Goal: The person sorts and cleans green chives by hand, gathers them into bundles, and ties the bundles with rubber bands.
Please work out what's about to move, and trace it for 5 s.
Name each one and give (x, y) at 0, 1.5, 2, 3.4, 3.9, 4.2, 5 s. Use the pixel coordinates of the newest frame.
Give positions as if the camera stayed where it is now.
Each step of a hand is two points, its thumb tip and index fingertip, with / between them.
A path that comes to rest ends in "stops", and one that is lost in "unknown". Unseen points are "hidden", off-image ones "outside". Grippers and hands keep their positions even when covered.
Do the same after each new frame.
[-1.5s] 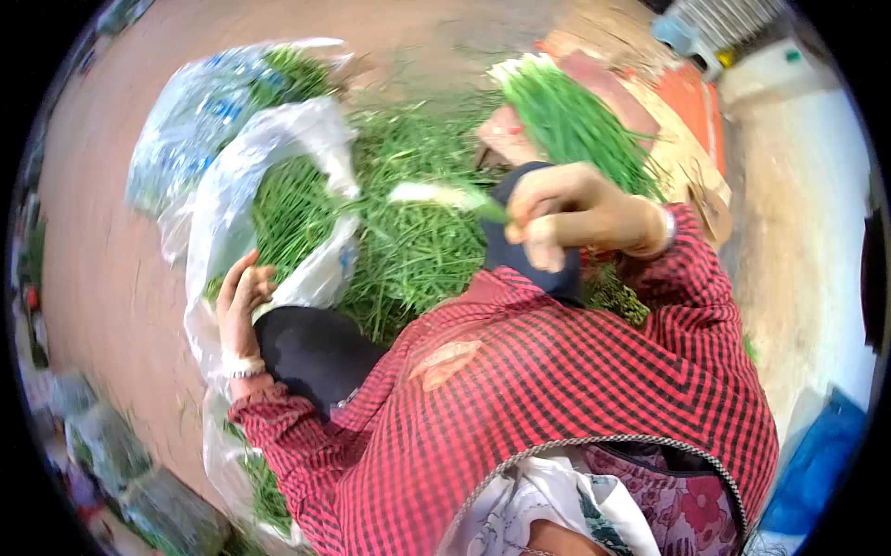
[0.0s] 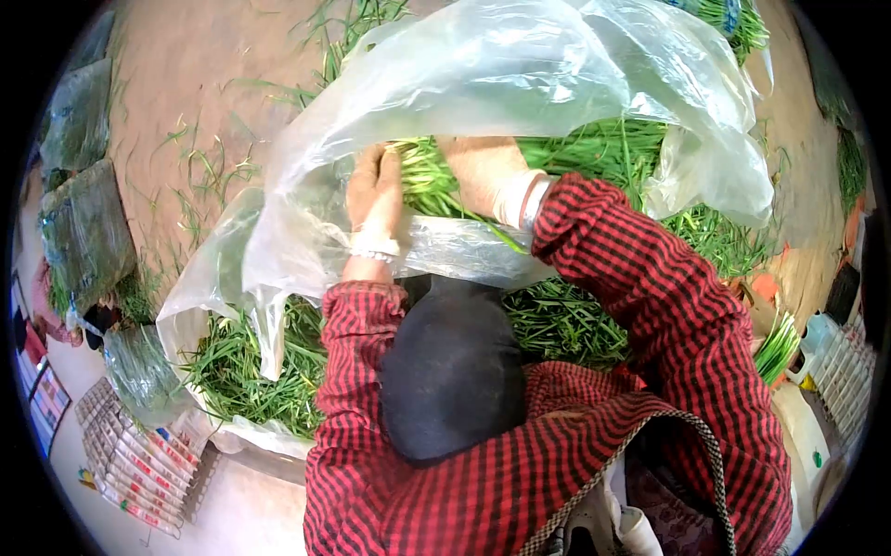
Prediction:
bunch of green chives: (522, 167) (470, 192) (490, 239) (665, 394) (674, 389) (675, 385) (680, 392)
left hand: (391, 152)/(391, 148) (333, 168)/(344, 146) (500, 230)/(469, 175) (746, 387)/(743, 389) (720, 438)/(725, 433) (738, 461)/(741, 447) (729, 397)/(730, 397)
right hand: (449, 170)/(449, 130) (467, 211)/(480, 173) (493, 273)/(507, 162) (649, 508)/(719, 405) (695, 400)/(704, 348) (712, 425)/(720, 369) (705, 459)/(724, 434)

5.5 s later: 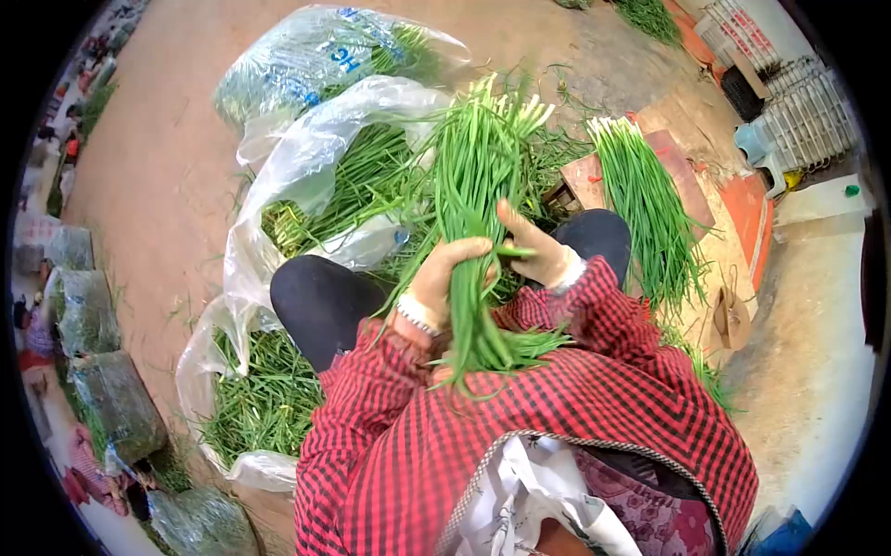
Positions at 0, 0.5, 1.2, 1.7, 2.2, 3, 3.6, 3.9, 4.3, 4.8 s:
bunch of green chives: (476, 208) (432, 243) (403, 265) (400, 271) (415, 282) (437, 329) (438, 305) (417, 310) (427, 316) (422, 303)
left hand: (484, 240)/(498, 250) (408, 340)/(408, 304) (405, 349)/(393, 306) (405, 350)/(394, 306) (410, 359)/(407, 320) (402, 372)/(406, 326) (397, 375)/(401, 341) (393, 377)/(401, 336) (405, 389)/(403, 340) (386, 367)/(389, 328)
right hand: (502, 200)/(464, 215) (503, 113)/(497, 119) (441, 223)/(440, 209) (470, 188)/(466, 175) (445, 222)/(447, 190) (410, 303)/(410, 289) (544, 109)/(529, 120) (468, 288)/(442, 237) (442, 197)/(435, 192) (460, 236)/(467, 205)

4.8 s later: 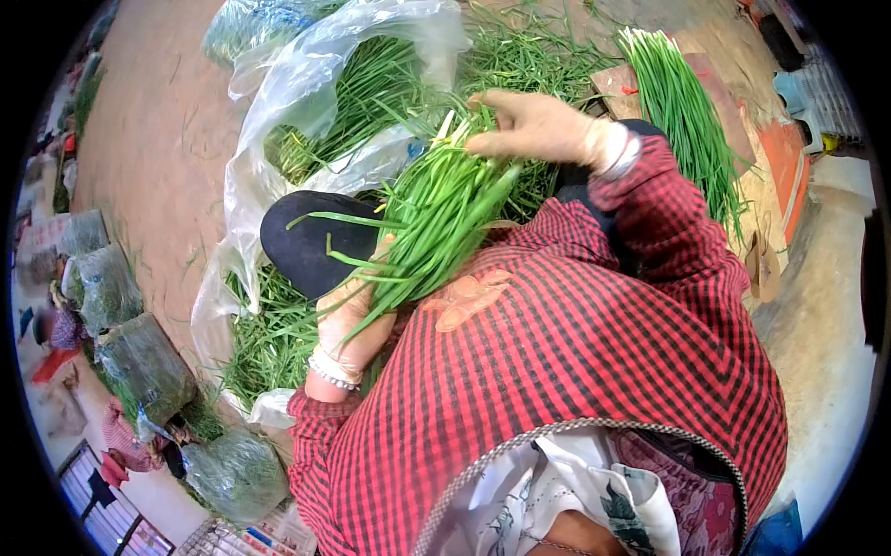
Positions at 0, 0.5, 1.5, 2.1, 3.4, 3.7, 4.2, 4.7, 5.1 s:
bunch of green chives: (432, 222) (422, 218) (443, 250) (451, 245) (424, 241) (410, 237) (394, 219) (413, 209) (423, 205)
left hand: (392, 296)/(393, 253) (385, 291)/(375, 256) (374, 296)/(406, 267) (383, 283)/(413, 258) (369, 289)/(377, 252) (375, 282)/(372, 250) (367, 283)/(350, 244) (380, 309)/(372, 285) (392, 293)/(382, 244)
right hand: (472, 144)/(482, 111) (496, 120)/(497, 86) (517, 141)/(533, 95) (466, 102)/(460, 117) (552, 137)/(560, 108) (483, 197)/(480, 182) (579, 177)/(577, 169) (497, 85)/(490, 95) (464, 131)/(465, 103)

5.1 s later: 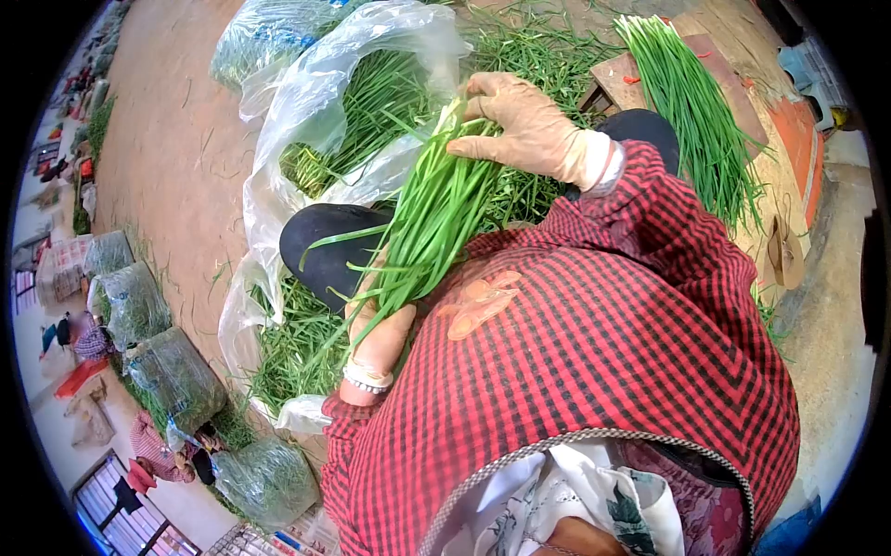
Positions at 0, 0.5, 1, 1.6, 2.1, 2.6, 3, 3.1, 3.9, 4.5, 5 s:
bunch of green chives: (432, 215) (443, 221) (419, 214) (439, 212) (437, 210) (441, 210) (447, 209) (437, 212) (418, 206) (411, 196) (424, 200)
left hand: (406, 302)/(394, 255) (401, 289)/(390, 253) (401, 300)/(392, 277) (412, 290)/(404, 251) (404, 278)/(386, 245) (411, 279)/(397, 236) (419, 277)/(396, 237) (409, 277)/(394, 246) (402, 298)/(387, 265) (387, 283)/(407, 269) (396, 289)/(408, 267)
right hand: (462, 142)/(462, 114) (507, 157)/(515, 150) (505, 135)/(496, 93) (463, 142)/(468, 130) (534, 61)/(530, 69) (472, 159)/(478, 143) (516, 81)/(509, 83) (560, 49)/(554, 47) (555, 88)/(549, 66) (449, 100)/(447, 75) (481, 64)/(479, 55)

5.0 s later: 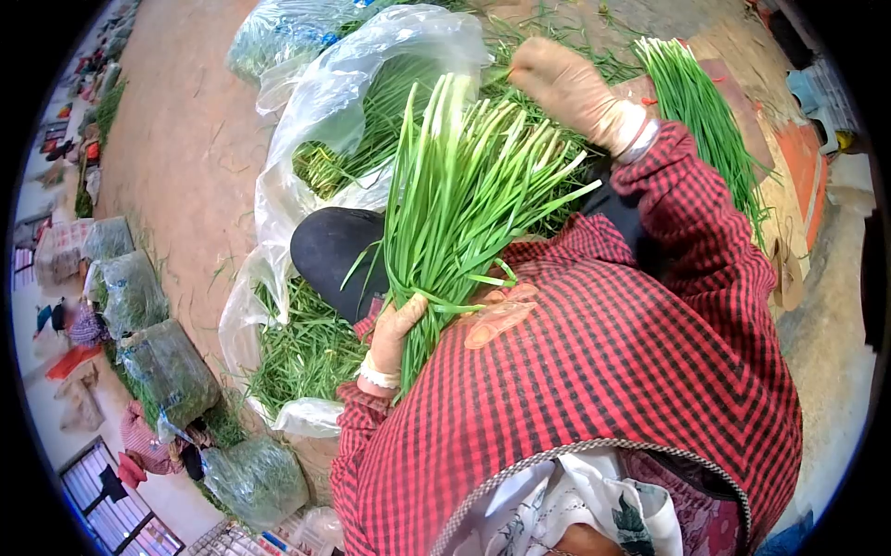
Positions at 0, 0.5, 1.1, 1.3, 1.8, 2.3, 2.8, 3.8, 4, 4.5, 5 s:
bunch of green chives: (448, 208) (438, 209) (432, 208) (436, 208) (445, 215) (420, 215) (417, 222) (404, 214) (388, 216) (377, 206) (424, 128)
left hand: (417, 295)/(427, 274) (421, 297)/(425, 274) (406, 296)/(419, 278) (414, 294)/(428, 277) (426, 303)/(429, 281) (397, 285)/(431, 273) (399, 292)/(428, 278) (387, 301)/(409, 288) (373, 302)/(403, 291) (357, 297)/(401, 285) (452, 215)/(425, 174)
right hand: (514, 79)/(512, 70) (491, 146)/(492, 119) (563, 56)/(564, 41) (505, 135)/(494, 104) (503, 125)/(497, 118) (514, 156)/(488, 122) (503, 165)/(499, 155) (513, 105)/(504, 106) (601, 48)/(594, 44) (491, 111)/(472, 106) (471, 120)/(428, 114)

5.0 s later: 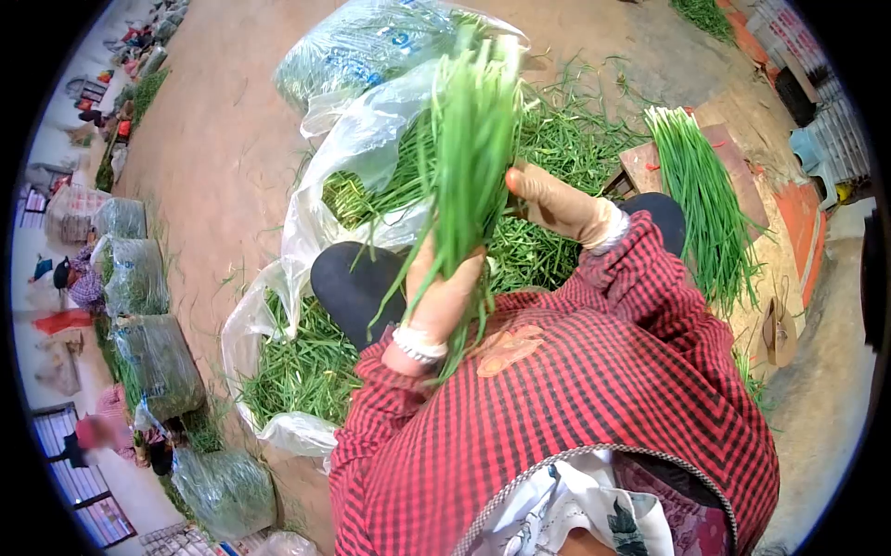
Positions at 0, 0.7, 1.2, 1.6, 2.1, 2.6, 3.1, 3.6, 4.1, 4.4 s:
bunch of green chives: (466, 174) (585, 157) (525, 181) (529, 187) (517, 203) (552, 185) (526, 208) (510, 206) (487, 248) (455, 200)
left hand: (481, 252)/(460, 214) (470, 169)/(460, 138) (426, 142)/(421, 133) (348, 179)/(341, 170) (442, 201)/(437, 193) (298, 207)/(290, 207) (459, 158)/(453, 143) (407, 192)/(431, 155) (404, 186)/(435, 123) (351, 106)/(354, 84)
right hand: (511, 172)/(470, 162) (585, 187)/(559, 157) (536, 231)/(507, 183) (543, 236)/(515, 190) (531, 249)/(503, 207) (571, 233)/(544, 194) (549, 260)/(515, 222) (536, 259)/(500, 211) (511, 293)/(477, 272) (520, 193)/(499, 130)

